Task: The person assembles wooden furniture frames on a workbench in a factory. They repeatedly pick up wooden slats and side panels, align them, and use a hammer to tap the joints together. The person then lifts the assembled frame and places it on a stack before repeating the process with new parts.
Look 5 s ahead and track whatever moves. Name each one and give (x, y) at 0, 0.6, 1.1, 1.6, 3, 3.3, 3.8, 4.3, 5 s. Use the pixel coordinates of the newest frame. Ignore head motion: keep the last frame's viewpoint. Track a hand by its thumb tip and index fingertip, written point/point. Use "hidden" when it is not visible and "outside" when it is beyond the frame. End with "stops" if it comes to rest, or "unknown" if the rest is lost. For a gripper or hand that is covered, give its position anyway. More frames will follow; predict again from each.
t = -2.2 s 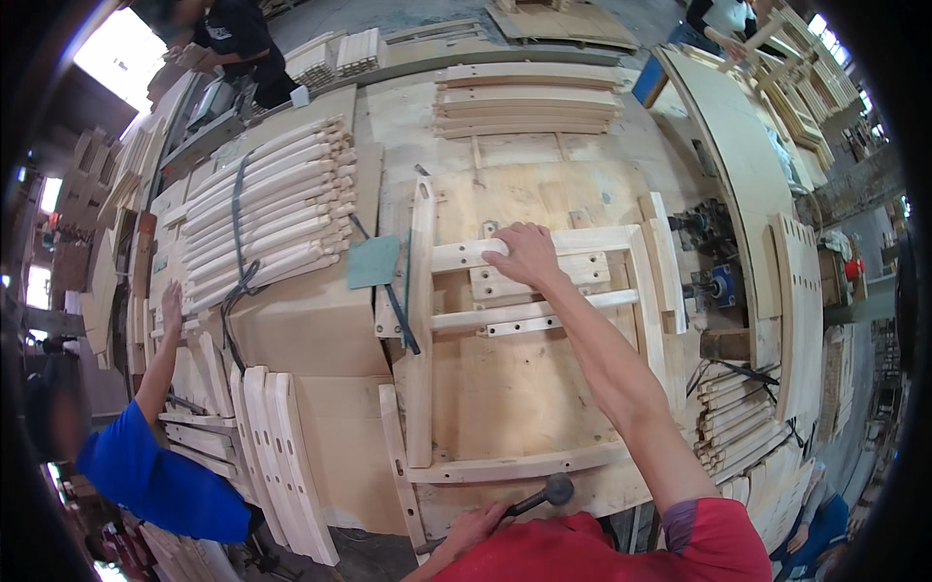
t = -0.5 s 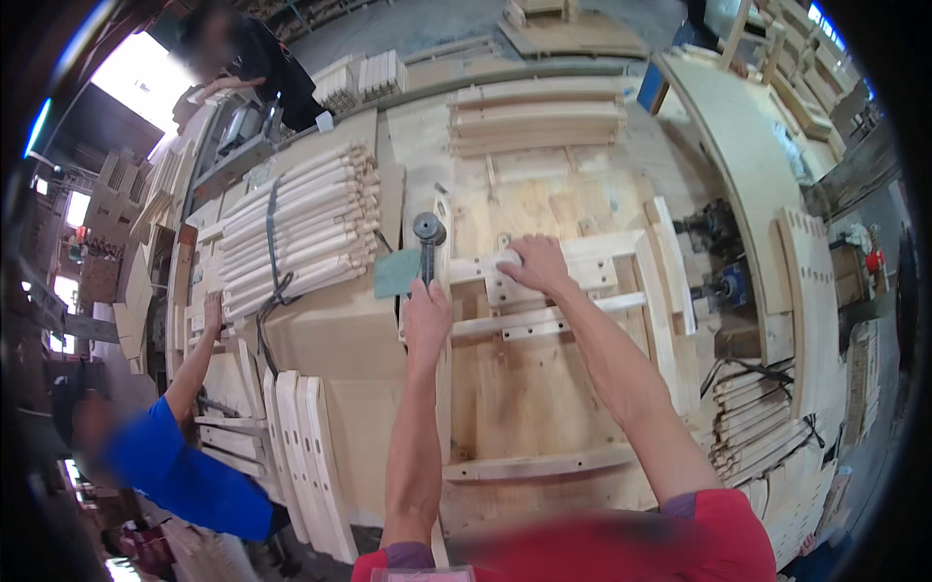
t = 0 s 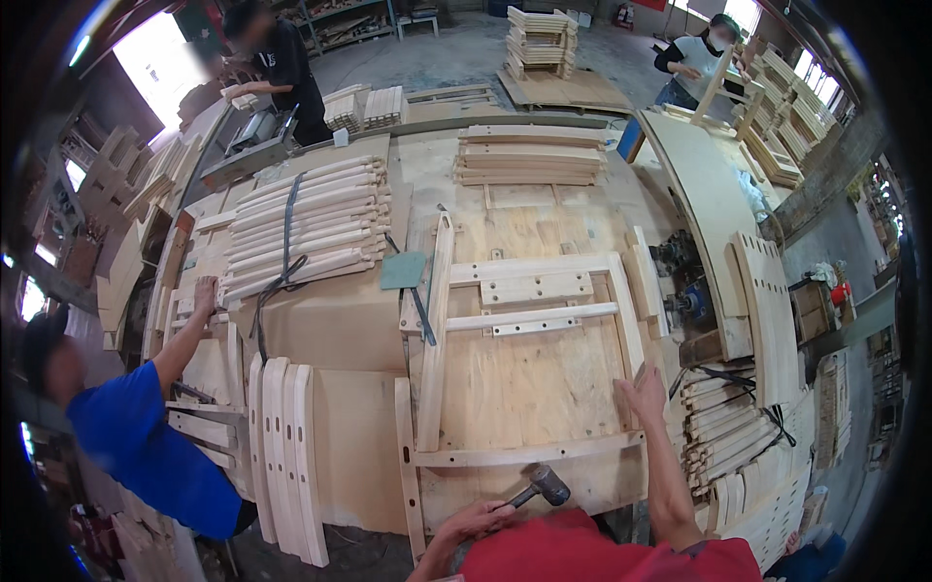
black rubber mallet: (533, 490) (522, 512) stops
assembled wooden chair-back frame: (532, 303) (549, 293) (588, 353) (671, 197) (722, 165) stops
curved wooden side rail with slots: (409, 466) (409, 466) (409, 466) hidden (403, 483) (365, 476) (455, 388) (440, 324) (420, 363)
curved wooden side rail with slots: (756, 317) (756, 317) (756, 317) (756, 317) (754, 313) (752, 310) (670, 330) (651, 320) (627, 330)
left hand: (516, 502)/(507, 517) (446, 388)/(420, 376) (483, 347)/(467, 328) (506, 217)/(484, 175) (423, 544)/(418, 537) (401, 553)/(379, 543) (454, 451)/(439, 426) (446, 376)/(415, 358) (423, 412)/(384, 394)
right hand: (623, 379)/(648, 353) (645, 397)/(650, 384) (655, 443)/(668, 432) (712, 364)/(711, 357) (744, 337)/(758, 327) (746, 324)/(757, 317) (661, 357)/(682, 340) (634, 337)/(655, 326) (696, 435)/(719, 432)

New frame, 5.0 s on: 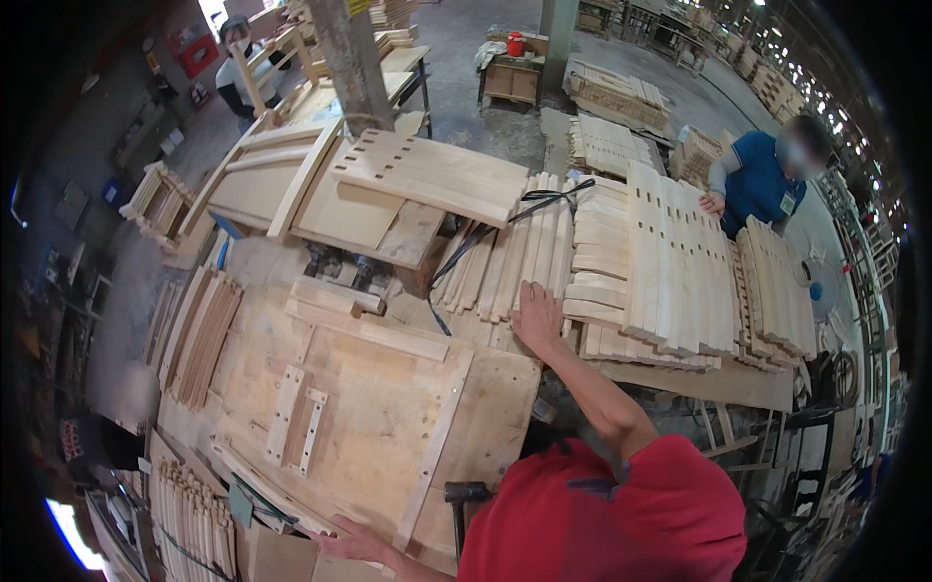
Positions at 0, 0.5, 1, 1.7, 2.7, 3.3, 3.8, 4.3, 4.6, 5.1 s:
curved wooden side rail with slots: (284, 502) (302, 520) (302, 520) (287, 498) (279, 497) (278, 496) (266, 493) (261, 497) (259, 499) (231, 495)
thin wooden slat: (521, 284) (492, 267) (441, 367) (305, 419) (314, 422) (295, 426) stops
wide curved wooden slat with holes: hidden hidden hidden (182, 336) (182, 336) (182, 336) (197, 340) (275, 384) (282, 393) (289, 386)
left hand: (332, 517)/(306, 533) (372, 470)/(345, 467) (377, 485)/(362, 480) (344, 512)/(319, 515) (345, 515)/(321, 519) (357, 518)/(332, 522) (351, 515)/(327, 519) (348, 512)/(326, 514) (347, 511)/(324, 513) (315, 477)/(290, 481)
right hand: (503, 310)/(519, 283) (485, 291)/(486, 293) (446, 385)/(435, 379) (319, 423)/(309, 425) (326, 476)/(319, 473) (234, 404)/(218, 400) (208, 320)/(199, 314) (282, 364)/(272, 363) (295, 379)/(280, 375) (288, 384)/(279, 378)

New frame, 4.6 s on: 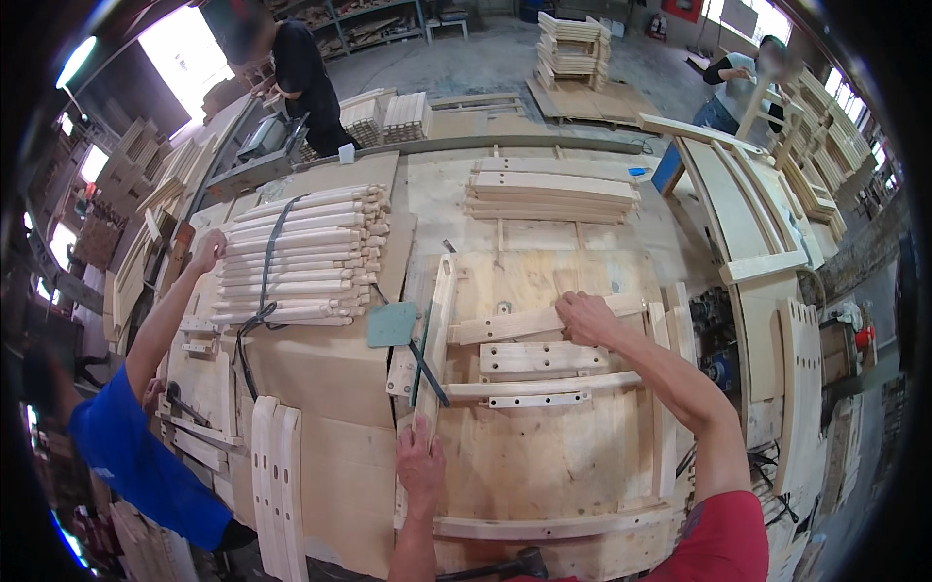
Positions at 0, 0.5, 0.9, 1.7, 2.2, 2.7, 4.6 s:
curved wooden side rail with slots: (431, 371) (452, 373) (452, 373) (452, 373) (452, 373) (432, 395) (433, 380)
curved wooden side rail with slots: (664, 400) (664, 400) (666, 382) (659, 387) (652, 379) (663, 385) (661, 396)
left hand: (436, 442)/(421, 417) (477, 410)/(459, 383) (581, 332)/(570, 307) (577, 329)/(563, 314) (555, 335)/(543, 312) (423, 458)/(396, 439) (629, 381)/(629, 366)
right hand: (568, 330)/(565, 311) (563, 328)/(562, 311) (650, 419)/(678, 397) (644, 424)/(664, 413) (641, 418)/(665, 403) (650, 413)/(671, 401) (644, 435)/(662, 425)

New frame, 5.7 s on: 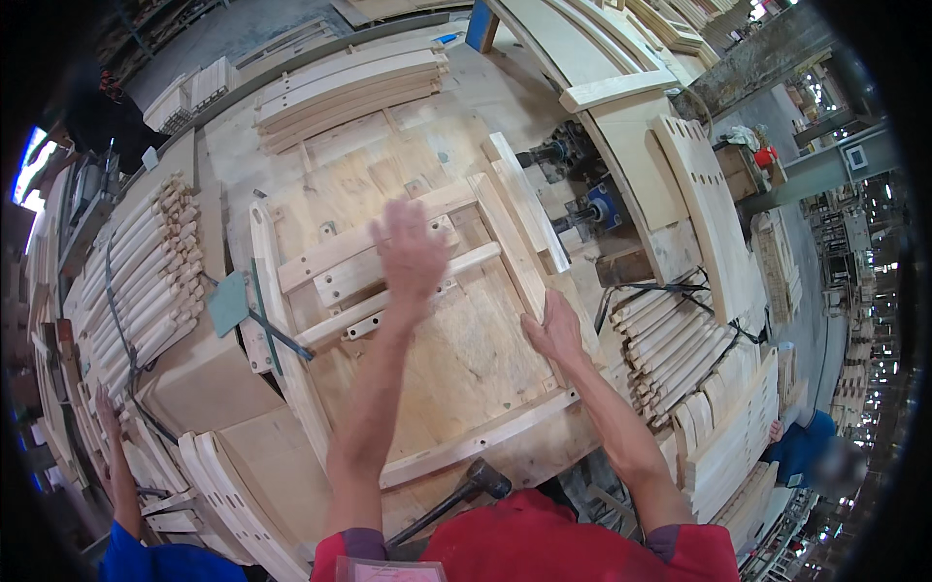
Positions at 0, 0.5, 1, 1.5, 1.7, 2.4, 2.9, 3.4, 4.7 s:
black rubber mallet: (463, 493) (463, 493) (463, 493) (463, 493) (481, 481) (448, 488) (350, 449) (608, 303) (61, 327)
left hand: (445, 230)/(421, 202) (388, 228)/(371, 222) (397, 224)/(379, 222) (417, 296)/(401, 282) (476, 472)/(463, 464) (454, 502)/(438, 494) (383, 475)/(367, 469) (572, 323)/(582, 290) (154, 342)/(149, 339)
right hand: (526, 317)/(542, 298) (526, 323)/(541, 306) (529, 317)/(541, 299) (491, 281)/(508, 236) (364, 254)/(370, 201) (332, 292)/(342, 236) (322, 297)/(337, 243) (294, 335)/(302, 283) (315, 285)/(327, 238)

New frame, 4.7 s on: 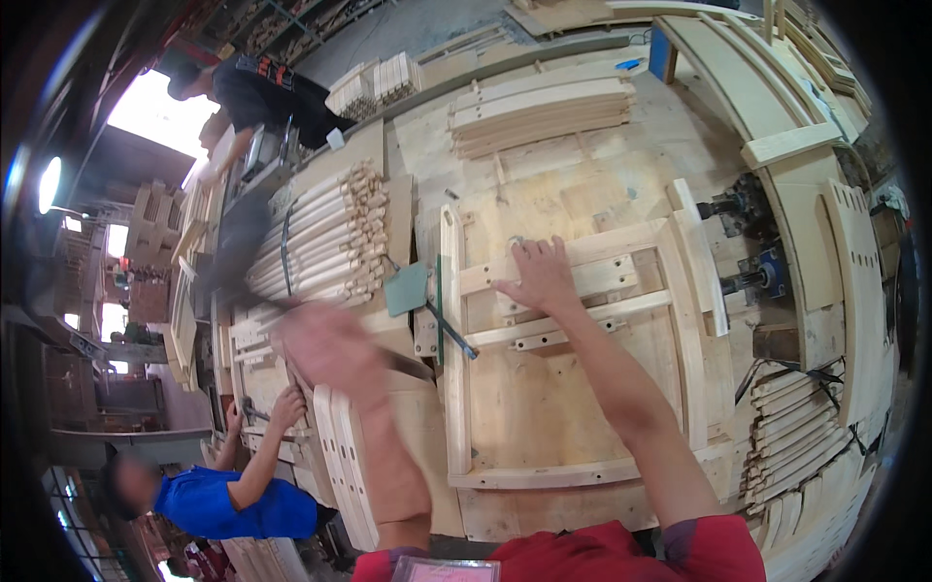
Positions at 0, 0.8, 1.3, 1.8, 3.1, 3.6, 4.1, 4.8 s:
black rubber mallet: (240, 269) (549, 488) (563, 512) hidden (560, 505) (580, 509) (565, 530) (565, 530)
curved wooden side rail with slots: (454, 346) (454, 346) (463, 347) outside (736, 31) stops
curved wooden side rail with slots: (687, 323) (681, 318) (722, 357) (845, 117) (846, 223) stops
thin wooden slat: (568, 319) (568, 319) (569, 279) (745, 5) hidden hidden hidden hidden
wide curved wooden slat with holes: (561, 255) (553, 246) (560, 207) (770, 3) hidden hidden hidden hidden
bunch of slotted wooden rails: (803, 535) (803, 535) (803, 535) (803, 535) (803, 535) (803, 535) (803, 535) (772, 565)
left hand: (338, 303)/(331, 298) (545, 497)/(536, 506) (561, 508)/(555, 519) (566, 507)/(571, 511) (558, 506)/(553, 493) (532, 506)/(529, 497) outside/(724, 578) (708, 558)/(708, 538)
right hand: (497, 282)/(516, 242) (667, 365)/(698, 342) (701, 376)/(689, 353) (810, 92)/(799, 88) (796, 351)/(820, 324) (651, 522)/(665, 501) outside outside

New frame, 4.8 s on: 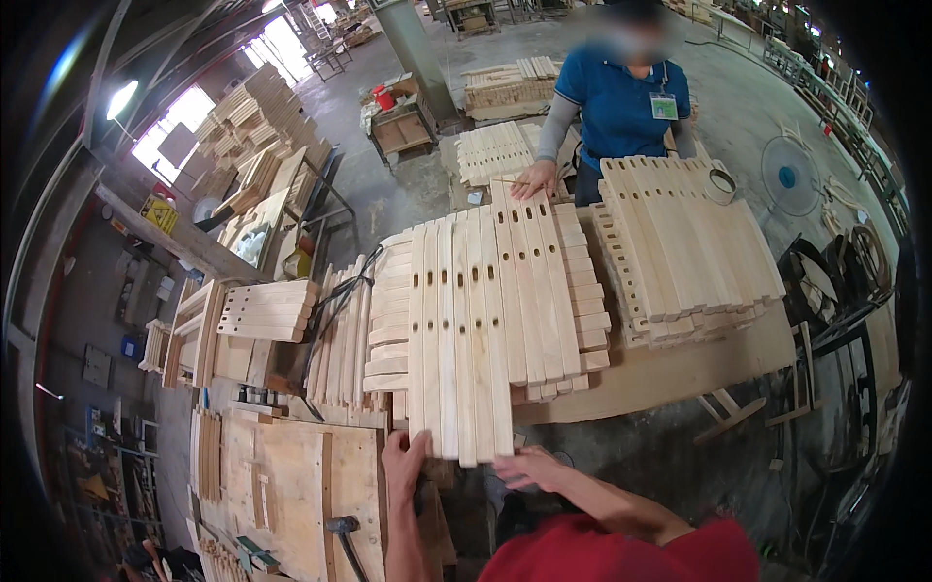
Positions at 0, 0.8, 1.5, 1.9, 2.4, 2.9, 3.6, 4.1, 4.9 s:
bunch of slotted wooden rails: (457, 335) (371, 515) outside outside outside stops
curved wooden side rail with slots: (511, 284) (511, 284) (511, 284) (511, 284) (511, 284) (486, 280) (325, 451) (260, 557) (274, 571)
curved wooden side rail with slots: (262, 333) (262, 333) (262, 333) (262, 333) (262, 333) (262, 333) (262, 333) (262, 333) (256, 443)
left hand: (424, 433)/(414, 432) (432, 565)/(426, 537) outside outside outside (509, 359)/(492, 361) (410, 523)/(400, 515) (299, 561)/(293, 569) (321, 578)/outside
right hand: (498, 450)/(496, 446) (475, 543)/(455, 515) outside outside (449, 549)/(453, 542) (552, 413)/(550, 412) (450, 465)/(450, 461) (259, 376)/(249, 357) (277, 458)/(268, 434)

